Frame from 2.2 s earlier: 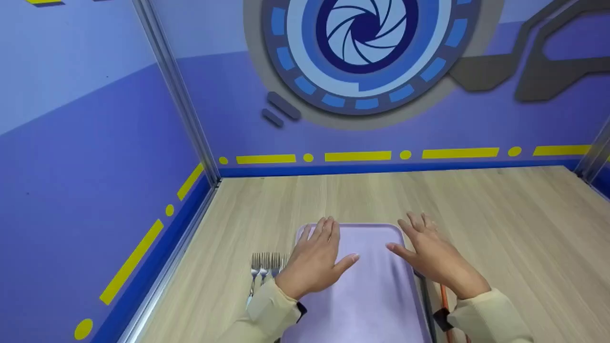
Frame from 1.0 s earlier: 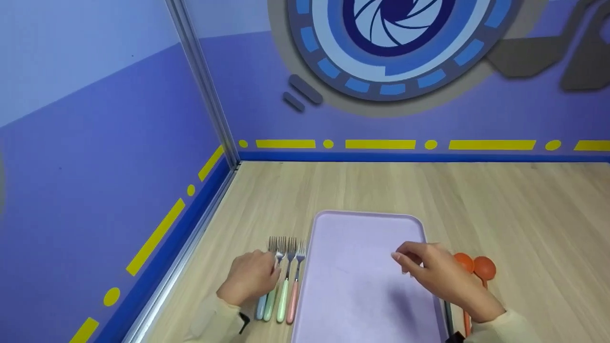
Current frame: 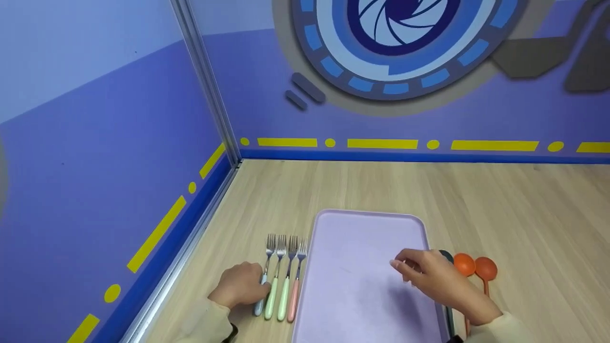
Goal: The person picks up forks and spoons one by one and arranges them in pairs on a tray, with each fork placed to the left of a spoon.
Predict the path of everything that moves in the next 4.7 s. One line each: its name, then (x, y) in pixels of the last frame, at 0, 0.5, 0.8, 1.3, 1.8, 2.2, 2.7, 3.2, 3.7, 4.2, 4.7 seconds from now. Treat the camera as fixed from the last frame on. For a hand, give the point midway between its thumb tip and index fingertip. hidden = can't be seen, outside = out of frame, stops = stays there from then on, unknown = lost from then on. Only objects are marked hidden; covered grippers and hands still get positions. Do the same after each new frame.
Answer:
fork with light blue handle: (265, 275) (265, 272) (270, 266) (284, 264) (299, 262) (305, 265) (311, 267) (313, 272) (316, 273) stops
left hand: (266, 288) (264, 281) (268, 276) (281, 272) (294, 276) (299, 277) (305, 279) (311, 283) (314, 283) (317, 285) (317, 289)
right hand: (395, 271) (400, 272) (401, 272) (405, 275) stops

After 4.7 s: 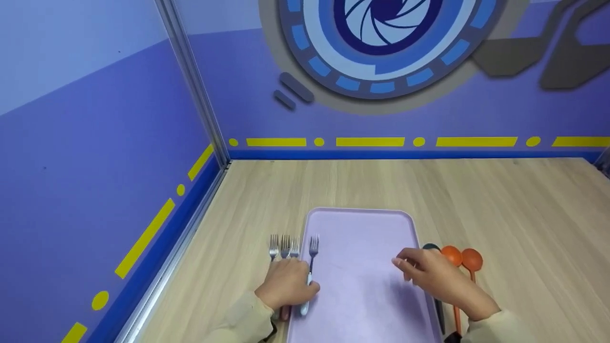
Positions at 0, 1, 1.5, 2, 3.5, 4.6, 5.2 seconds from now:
dark teal spoon: (437, 288) (437, 288) (437, 288) (437, 288) (437, 287) (434, 276) (425, 278)
right hand: (396, 269) (402, 268) (403, 269) (426, 269) (439, 288) (438, 278) (430, 277)

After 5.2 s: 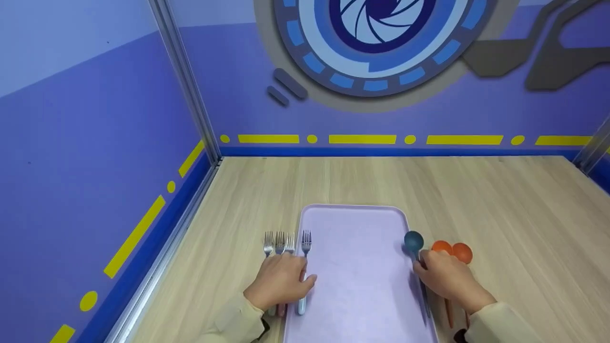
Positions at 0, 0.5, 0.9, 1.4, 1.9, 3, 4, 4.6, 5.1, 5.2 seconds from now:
dark teal spoon: (419, 272) (414, 273) (411, 273) stops
left hand: (310, 281) (309, 281) (305, 279) (296, 275) (292, 277) (282, 275) (265, 281) stops
right hand: (423, 270) (417, 270) (415, 271) (413, 273) (410, 273) (408, 273) (420, 271) stops

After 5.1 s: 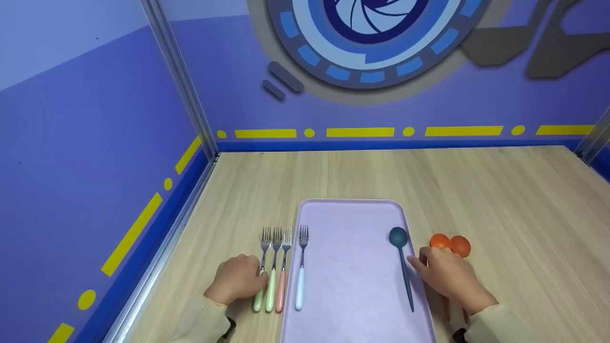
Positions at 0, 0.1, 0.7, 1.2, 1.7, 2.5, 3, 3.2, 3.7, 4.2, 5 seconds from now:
fork with light green handle: (262, 269) (262, 269) (262, 269) (262, 268) (262, 269) (264, 267) (267, 266) (269, 265) (274, 264) (281, 263) (294, 264)
left hand: (263, 278) (263, 278) (264, 278) (264, 278) (263, 277) (267, 276) (272, 275) (275, 274) (278, 274) (282, 274) (294, 276)

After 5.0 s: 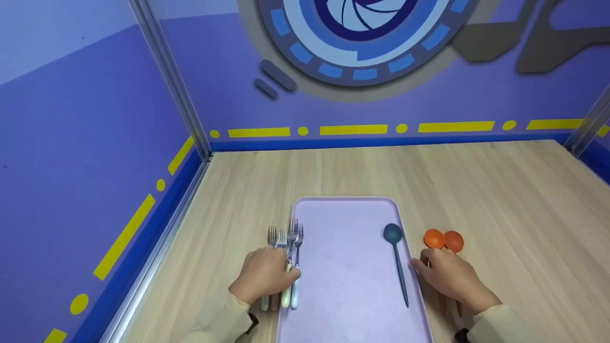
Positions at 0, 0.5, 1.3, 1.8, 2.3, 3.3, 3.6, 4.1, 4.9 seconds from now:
fork with light green handle: (289, 263) (297, 263) (302, 265) (305, 265) stops
left hand: (290, 274) (298, 273) (303, 274) (305, 274) (307, 273) stops

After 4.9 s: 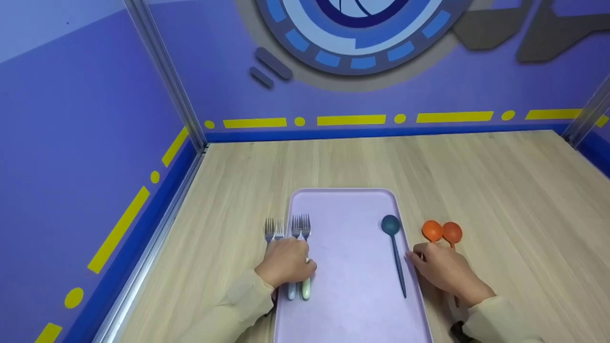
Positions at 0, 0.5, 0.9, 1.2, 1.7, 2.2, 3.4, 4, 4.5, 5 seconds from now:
bright orange spoon: (437, 263) (437, 263) (436, 262) (435, 261) (433, 261) (434, 261) (416, 254) (400, 254) (388, 255) (384, 259)
left hand: (309, 265) (309, 267) (308, 266) (307, 265) (303, 260) (292, 257) (284, 262) stops
right hand: (416, 262) (427, 258) (433, 263) (434, 264) (435, 263) (437, 264) (419, 256) (405, 254) (393, 255) (390, 257)

